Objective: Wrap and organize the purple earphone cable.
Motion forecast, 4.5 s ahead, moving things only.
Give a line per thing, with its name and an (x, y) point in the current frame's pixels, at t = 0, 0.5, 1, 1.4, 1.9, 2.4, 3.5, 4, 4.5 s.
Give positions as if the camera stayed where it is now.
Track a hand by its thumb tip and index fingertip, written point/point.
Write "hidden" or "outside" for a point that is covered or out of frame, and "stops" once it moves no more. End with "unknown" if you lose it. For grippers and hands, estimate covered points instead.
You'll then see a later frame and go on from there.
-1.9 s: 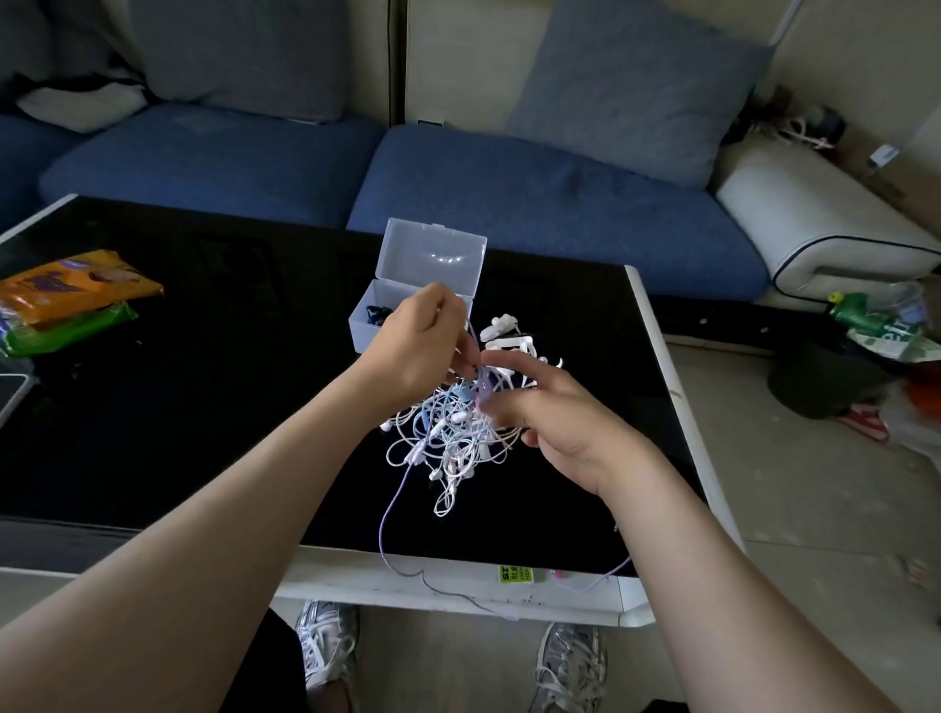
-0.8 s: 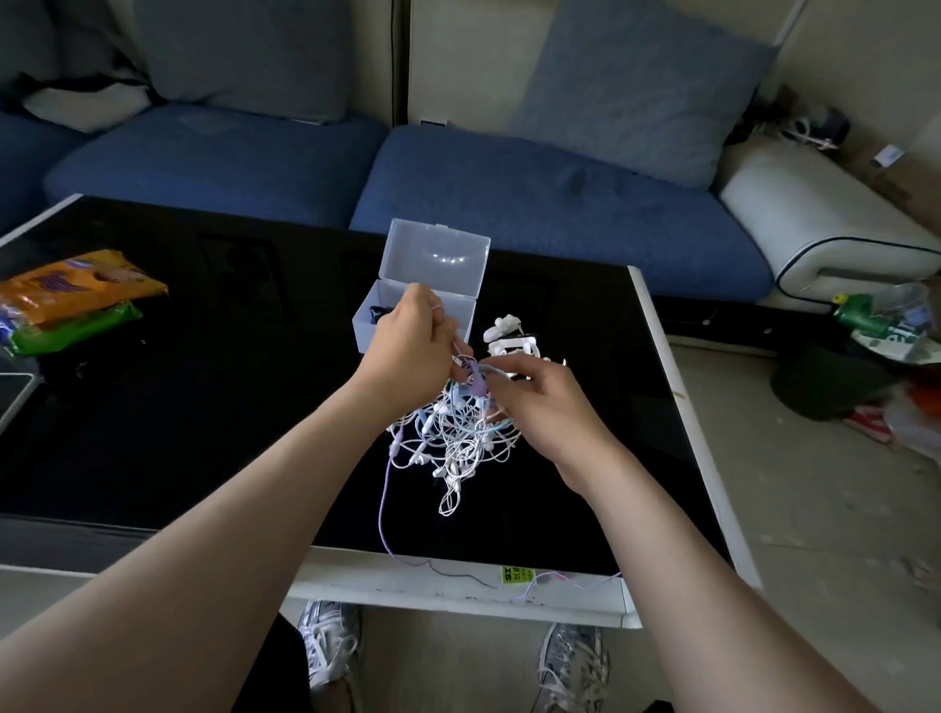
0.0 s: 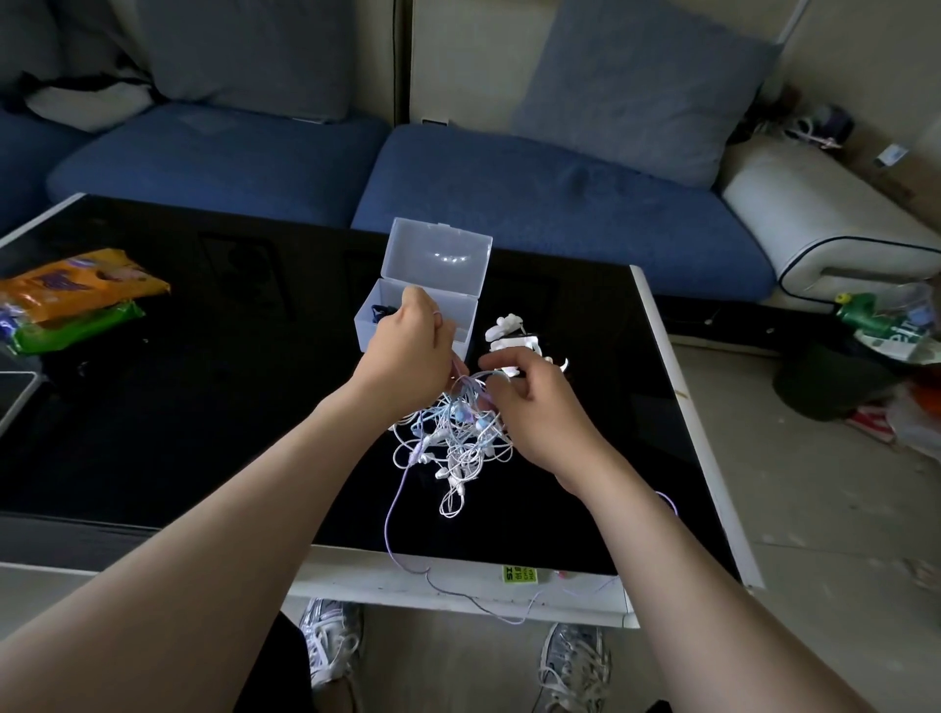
purple wired earphones: (460, 387) (458, 381) (465, 383) (464, 385) (475, 381) (477, 375) (467, 388) (495, 367) (486, 383)
left hand: (442, 319)/(429, 325) (436, 317)/(428, 320) (456, 384)/(436, 327) (452, 366)/(439, 329) (464, 380)/(446, 336) (459, 363)/(470, 349) (492, 366)/(484, 368) (480, 350)/(481, 372) (444, 323)/(451, 347)
right hand: (497, 378)/(480, 370) (478, 388)/(467, 368) (482, 376)/(480, 374) (460, 400)/(470, 376) (462, 394)/(469, 371) (477, 394)/(490, 379) (485, 369)/(483, 369) (530, 363)/(522, 371) (524, 363)/(514, 365)

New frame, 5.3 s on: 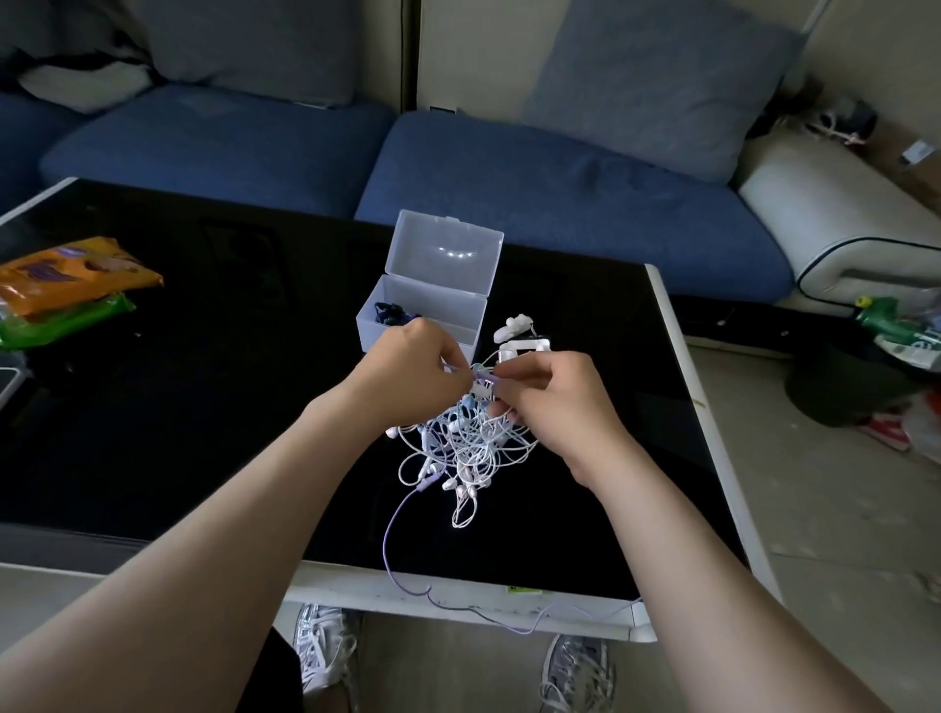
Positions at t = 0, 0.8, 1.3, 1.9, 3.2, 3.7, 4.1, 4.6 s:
purple wired earphones: (476, 376) (473, 381) (480, 362) (481, 370) (477, 363) (487, 351) stops
left hand: (464, 368)/(465, 380) (487, 383)/(483, 381) (460, 336)/(462, 339) (476, 343)/(475, 352) (463, 318)/(465, 334) (465, 321)/(468, 337) (448, 324)/(464, 348) (461, 317)/(468, 338)
right hand: (498, 388)/(493, 378) (515, 357)/(499, 364) (528, 382)/(530, 405) (482, 383)/(489, 372) (489, 362)/(514, 385) (472, 368)/(477, 369) (501, 385)/(481, 358) (493, 358)/(484, 391)

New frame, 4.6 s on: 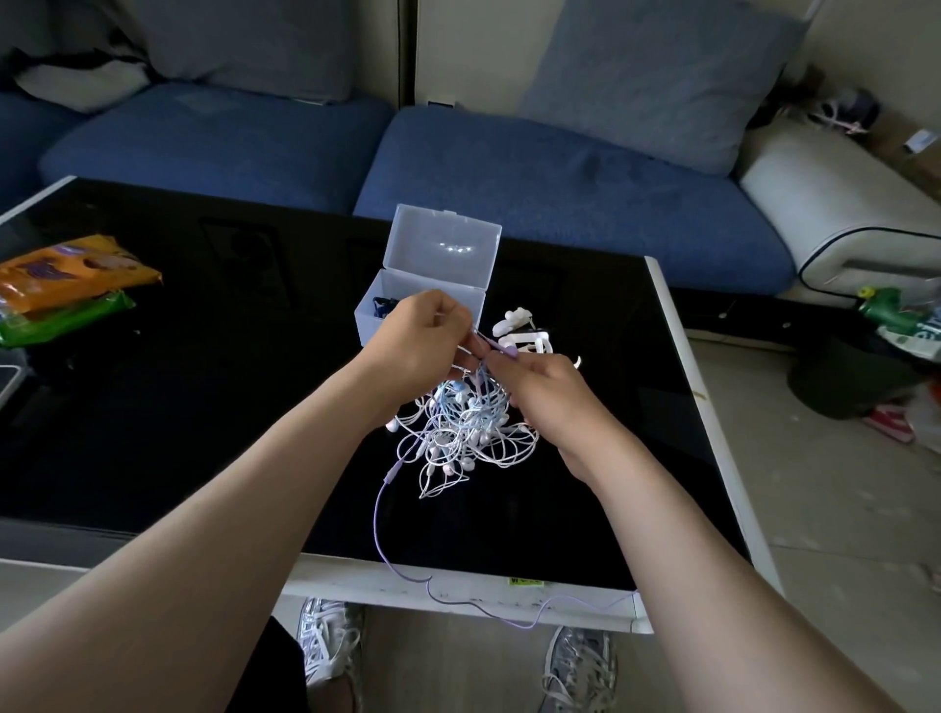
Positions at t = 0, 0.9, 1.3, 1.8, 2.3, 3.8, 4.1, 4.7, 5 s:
purple wired earphones: (491, 345) (496, 327) (498, 343) (493, 335) (488, 326) (500, 434) (543, 418) (507, 429) (515, 418)
tangle of white, blue and pink earphones: (466, 423) (477, 404) (464, 407) (458, 410) (450, 411) (556, 562) stops
left hand: (458, 309)/(465, 331) (446, 314)/(479, 332) (443, 316)/(477, 343) (437, 294)/(475, 322) (424, 287)/(450, 306) (489, 394)/(499, 431) (501, 414)/(506, 454) (517, 376)/(547, 386) (505, 387)/(533, 374)
right hand: (490, 351)/(482, 384) (519, 353)/(512, 346) (517, 358)/(513, 348) (497, 350)/(493, 333) (490, 346)/(485, 315) (590, 373)/(577, 391) (628, 377)/(618, 381) (542, 453)/(542, 479) (530, 460)/(528, 495)

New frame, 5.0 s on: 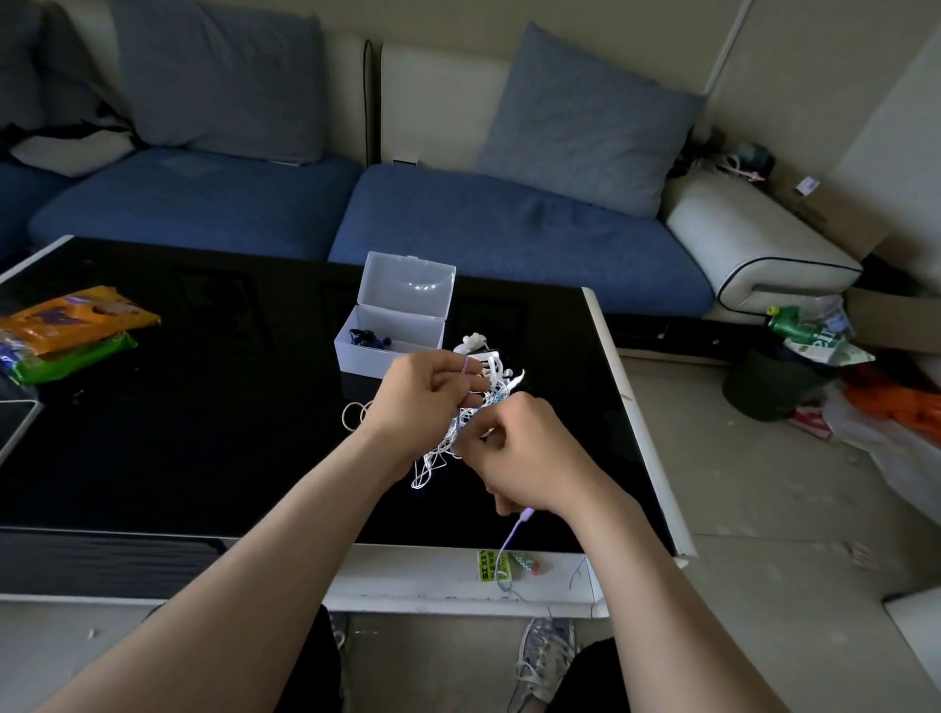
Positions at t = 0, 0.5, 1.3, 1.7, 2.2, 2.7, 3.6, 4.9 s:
purple wired earphones: (462, 407) (488, 396) (451, 385) (470, 397) (465, 383) (480, 403) (478, 404) (467, 379)
left hand: (454, 386)/(475, 375) (465, 402)/(489, 421) (449, 357)/(464, 349) (449, 400)/(479, 411) (464, 373)/(497, 368) (457, 405)/(492, 418) (452, 407)/(488, 418) (459, 381)/(493, 358)
right hand: (472, 435)/(472, 461) (484, 383)/(494, 402) (464, 423)/(466, 467) (501, 377)/(489, 396) (485, 418)/(481, 447) (514, 372)/(505, 401) (526, 361)/(509, 375) (470, 431)/(460, 456)

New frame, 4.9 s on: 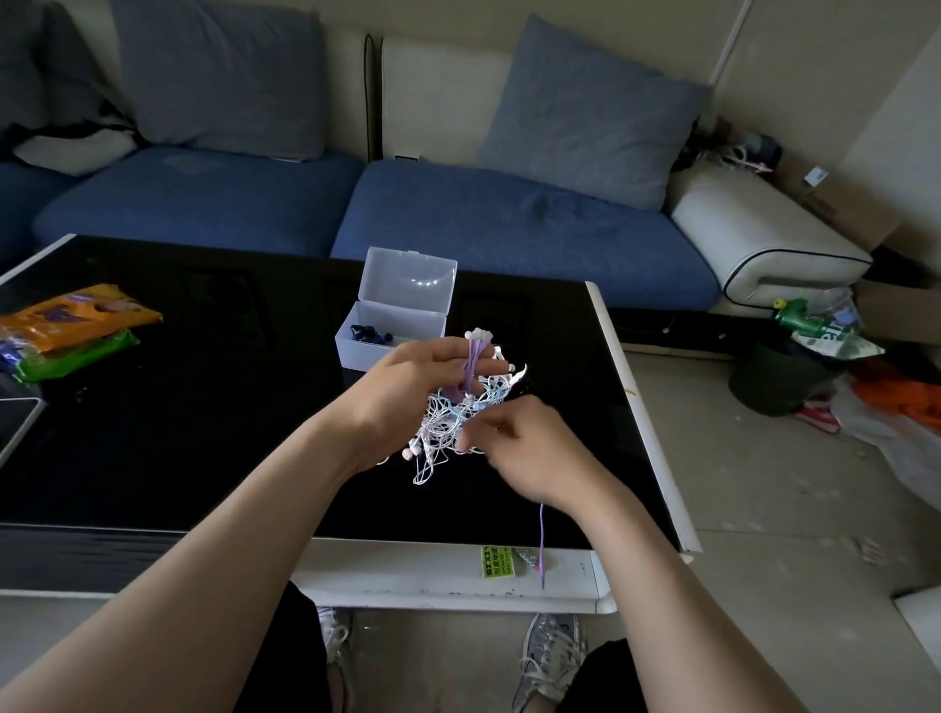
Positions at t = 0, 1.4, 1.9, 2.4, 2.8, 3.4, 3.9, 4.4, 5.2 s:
purple wired earphones: (468, 373) (472, 388) (469, 366) (464, 344) (474, 327) (483, 317) (468, 321) (451, 330) (449, 324)
left hand: (460, 376)/(494, 352) (461, 379)/(488, 407) (463, 338)/(468, 357) (463, 321)/(474, 340) (464, 318)/(483, 337) (473, 289)/(494, 324) (460, 303)/(477, 317) (443, 308)/(458, 320) (442, 306)/(462, 313)
right hand: (471, 426)/(461, 451) (508, 362)/(499, 366) (498, 354)/(470, 355) (462, 350)/(465, 335) (475, 332)/(479, 325) (486, 321)/(477, 327) (511, 317)/(503, 330) (523, 398)/(509, 372) (506, 310)/(523, 303)

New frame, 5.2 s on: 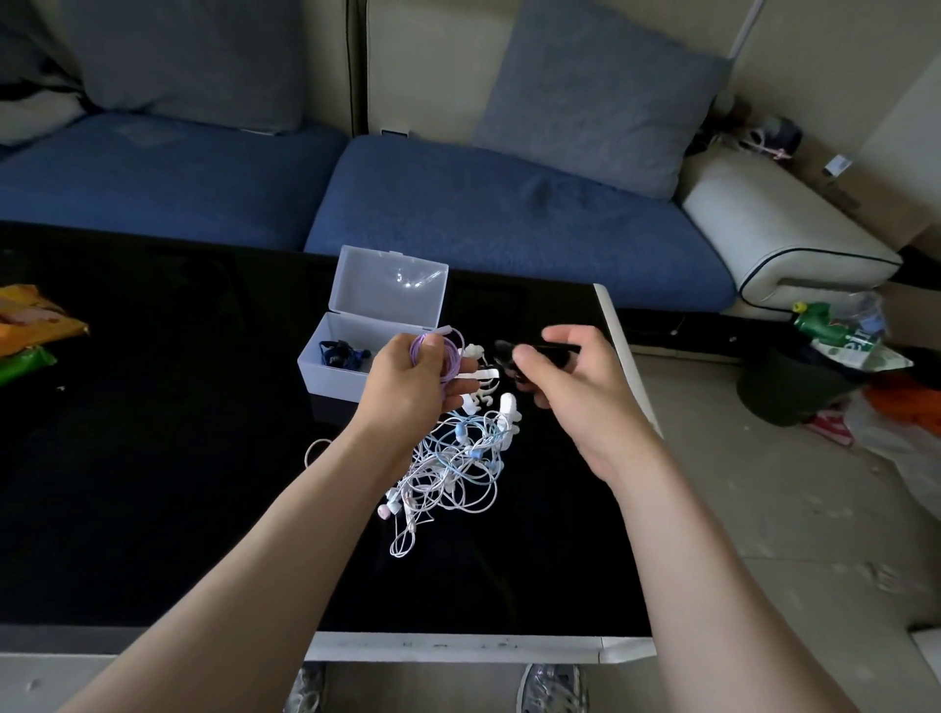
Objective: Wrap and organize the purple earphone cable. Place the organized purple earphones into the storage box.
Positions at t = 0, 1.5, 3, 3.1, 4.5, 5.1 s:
purple wired earphones: (437, 357) (452, 353) (449, 332) (454, 335) (405, 326) (373, 310)
black cable clip: (532, 356) (497, 346) (472, 339) (477, 340) (402, 320) (372, 306)
left hand: (427, 335)/(453, 343) (436, 332)/(463, 353) (450, 331)/(454, 334) (454, 332)/(468, 330) (376, 286)/(430, 305) (341, 274)/(399, 292)
right hand: (510, 345)/(530, 332) (482, 360)/(478, 313) (446, 354)/(473, 319) (453, 356)/(478, 312) (430, 323)/(422, 322) (398, 326)/(388, 303)

